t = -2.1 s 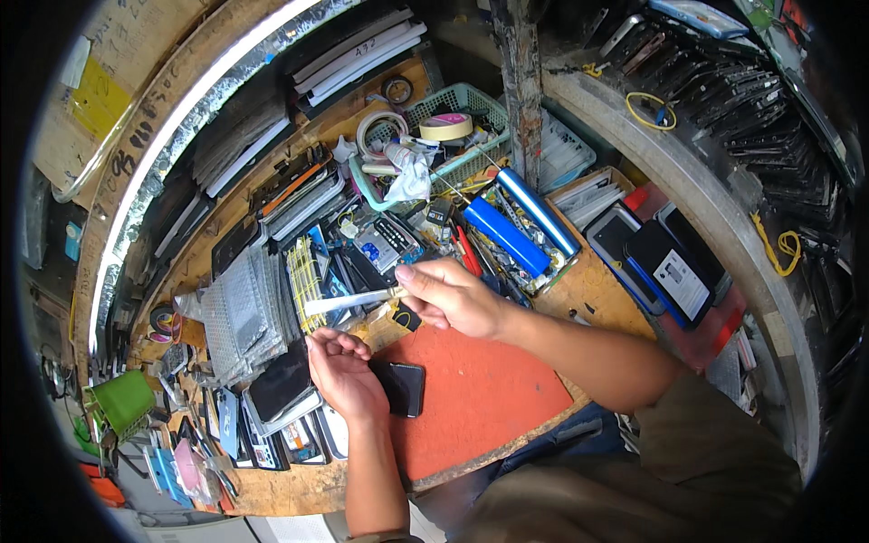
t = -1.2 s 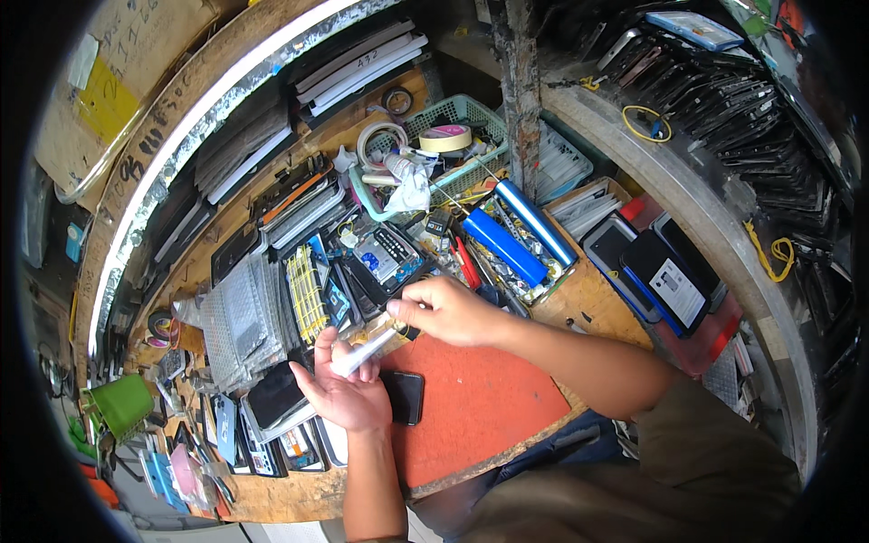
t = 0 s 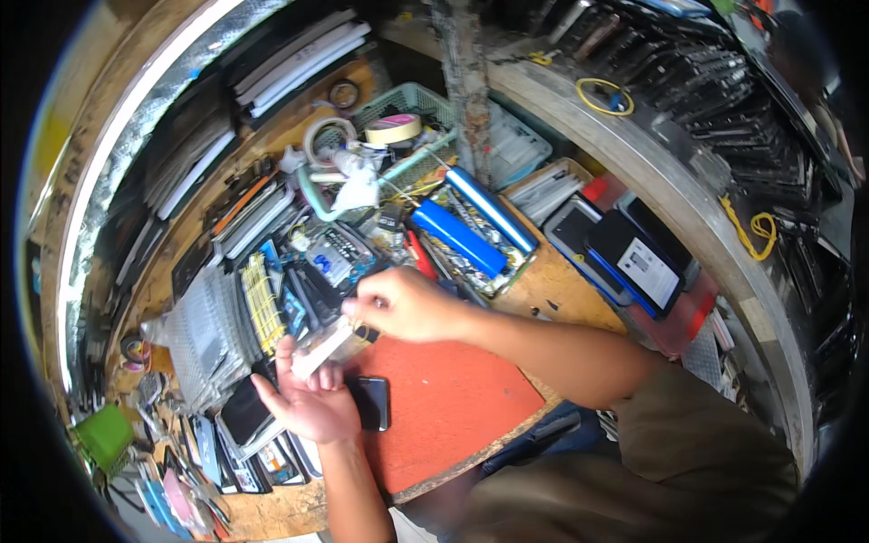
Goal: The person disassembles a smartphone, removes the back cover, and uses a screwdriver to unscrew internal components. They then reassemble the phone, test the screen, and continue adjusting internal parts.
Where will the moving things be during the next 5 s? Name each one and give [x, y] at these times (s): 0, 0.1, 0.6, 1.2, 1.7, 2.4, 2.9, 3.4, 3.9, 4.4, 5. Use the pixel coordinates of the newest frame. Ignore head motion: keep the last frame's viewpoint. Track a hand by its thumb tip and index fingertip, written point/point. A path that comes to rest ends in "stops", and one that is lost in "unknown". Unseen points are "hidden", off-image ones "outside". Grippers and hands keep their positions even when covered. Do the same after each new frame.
flat metal pry blade: [330, 346] [327, 353] [321, 350] [318, 311] [354, 307] [398, 302] stops
black smartphone with loose screen: [364, 403] [364, 403] [364, 403] [364, 403] [364, 403] [348, 386] [322, 339] [312, 353] [316, 353] [323, 353] [325, 353]
left hand: [249, 377]/[283, 336] [248, 377]/[279, 338] [249, 368]/[277, 331] [251, 366]/[284, 330] [218, 384]/[241, 339] [188, 388]/[210, 369] [254, 370]/[304, 302] [241, 359]/[290, 314] [245, 358]/[301, 315] [250, 359]/[300, 309] [252, 362]/[299, 309]
right hand: [342, 308]/[374, 317] [335, 322]/[366, 329] [328, 315]/[356, 325] [338, 267]/[356, 295] [363, 290]/[366, 294] [386, 405]/[345, 361] [361, 382]/[340, 311] [371, 385]/[350, 374] [354, 356]/[373, 373] [367, 369]/[373, 373] [362, 379]/[371, 377]

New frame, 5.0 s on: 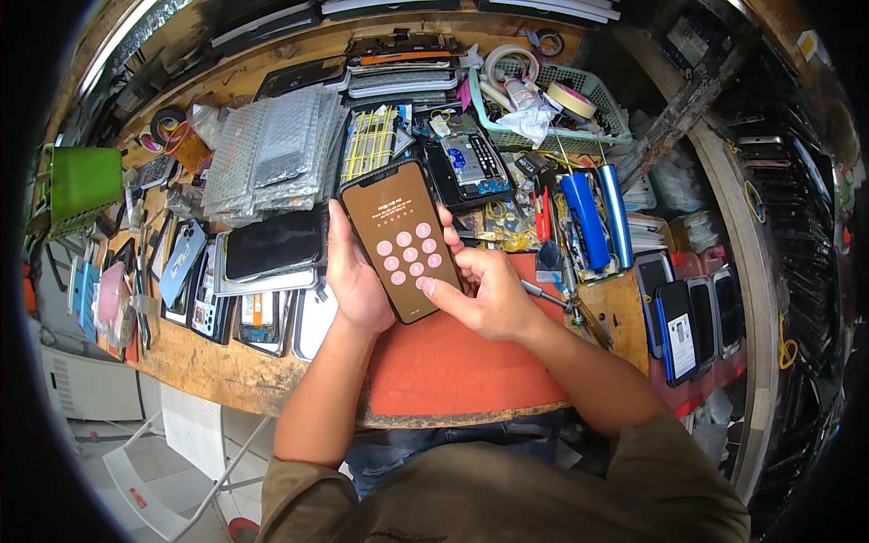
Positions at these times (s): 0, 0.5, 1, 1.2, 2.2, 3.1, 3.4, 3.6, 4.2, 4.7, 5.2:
black smartphone with loose screen: [402, 242] [403, 243] [402, 242] [402, 240] [403, 241] [402, 240] [403, 241] [402, 241] [373, 232] [375, 232] [370, 223]
right hand: [422, 288]/[428, 291] [423, 286]/[426, 285] [425, 285]/[429, 286] [424, 284]/[426, 285] [424, 283]/[426, 284] [425, 283]/[428, 285] [424, 282]/[425, 282] [429, 281]/[430, 284] [419, 303]/[429, 227] [420, 310]/[428, 229] [447, 275]/[435, 219]

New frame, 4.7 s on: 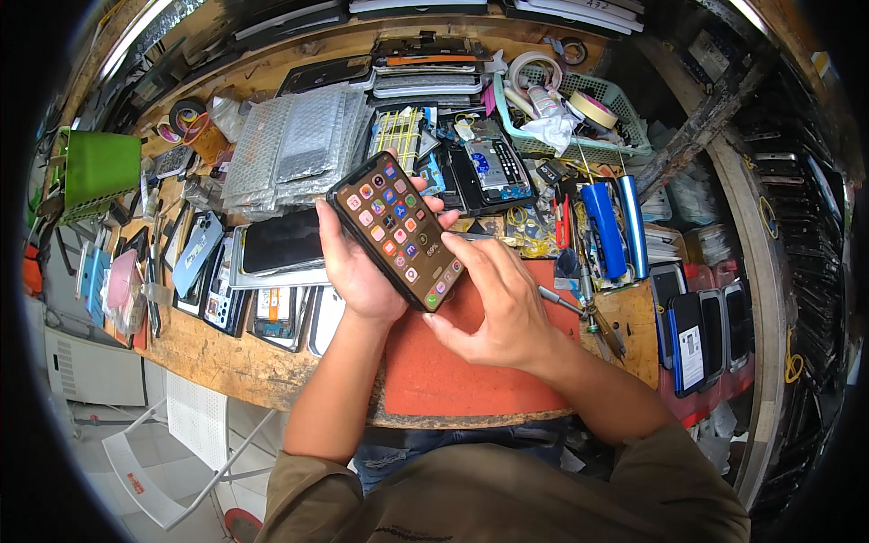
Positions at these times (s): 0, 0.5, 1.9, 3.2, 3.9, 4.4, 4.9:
left hand: [307, 206]/[392, 159] [304, 195]/[392, 165] [407, 201]/[406, 197] [384, 183]/[395, 191] [398, 185]/[403, 187] [432, 208]/[427, 202] [425, 202]/[418, 201]
right hand: [438, 312]/[451, 232] [468, 278]/[458, 222] [457, 306]/[463, 225] [459, 307]/[464, 226] [462, 301]/[465, 227] [468, 294]/[470, 223] [463, 305]/[466, 226]

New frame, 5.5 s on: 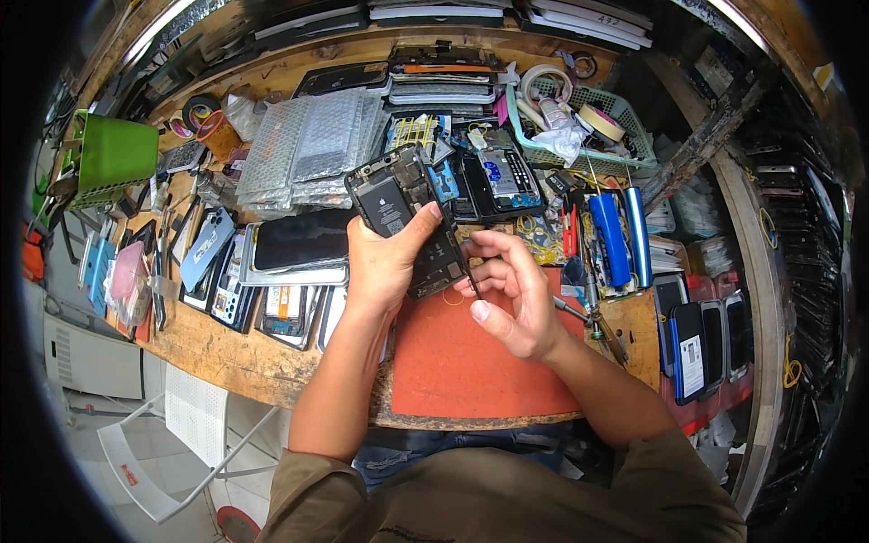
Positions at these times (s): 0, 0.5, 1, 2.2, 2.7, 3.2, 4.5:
black smartphone with loose screen: [407, 223] [409, 223] [405, 227] [403, 227] [416, 245] [481, 376] [483, 383]
left hand: [435, 207]/[432, 204] [375, 186]/[395, 180] [353, 184]/[384, 190] [341, 189]/[376, 194] [356, 207]/[390, 201] [431, 385]/[454, 370] [409, 387]/[407, 351]
right hand: [471, 310]/[476, 233] [473, 300]/[477, 231] [467, 309]/[472, 238] [466, 313]/[469, 239] [473, 300]/[470, 241] [548, 372]/[524, 350] [539, 363]/[531, 351]

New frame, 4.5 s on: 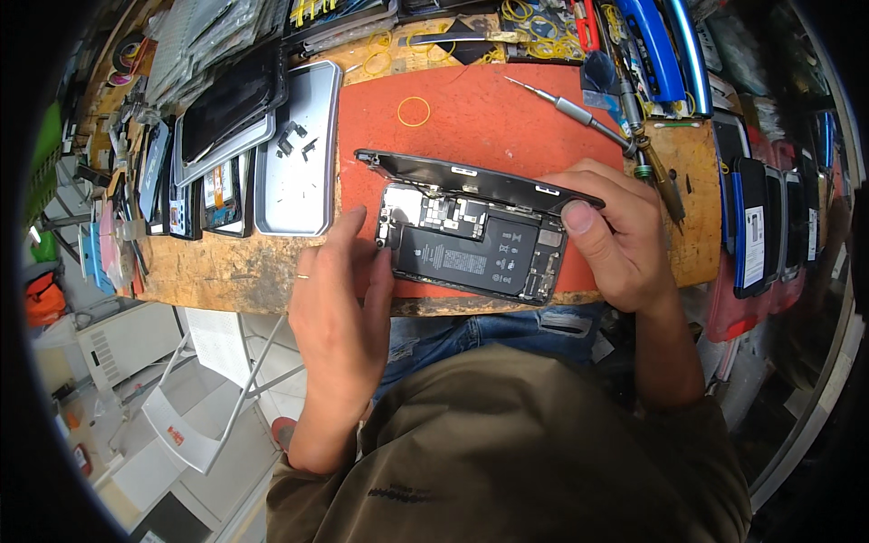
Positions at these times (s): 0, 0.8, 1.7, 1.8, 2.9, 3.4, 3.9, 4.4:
left hand: [378, 258]/[358, 208] [376, 262]/[373, 247] [380, 274]/[387, 244] [380, 273]/[386, 244] [377, 274]/[385, 247] [377, 261]/[370, 225] [375, 263]/[375, 244] [375, 274]/[383, 247]

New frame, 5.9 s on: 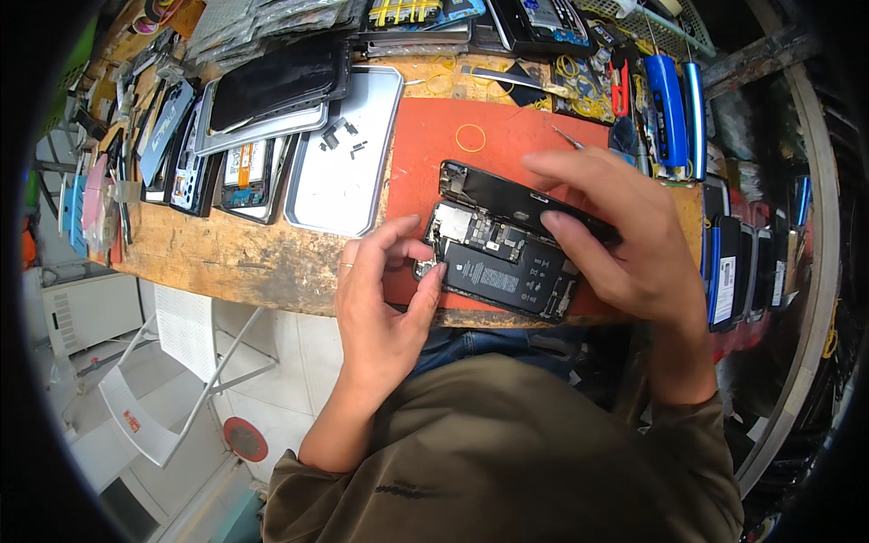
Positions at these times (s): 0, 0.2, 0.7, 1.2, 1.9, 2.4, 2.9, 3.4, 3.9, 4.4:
black smartphone with loose screen: [502, 258] [496, 260] [494, 269] [498, 273] [494, 274] [491, 274] [491, 275] [491, 276] [487, 270] [490, 260]
left hand: [434, 273]/[410, 222] [441, 271]/[420, 232] [443, 271]/[429, 255] [439, 273]/[434, 256] [440, 274]/[435, 256] [437, 273]/[434, 259] [437, 272]/[432, 258] [436, 272]/[431, 259] [438, 273]/[429, 256] [432, 275]/[423, 269]
right hand: [566, 219]/[537, 173] [515, 223]/[468, 200] [487, 232]/[470, 226] [475, 227]/[472, 220] [473, 232]/[469, 225] [465, 235]/[466, 228] [460, 238]/[464, 232] [459, 239]/[466, 232] [464, 223]/[451, 202] [517, 233]/[467, 159]

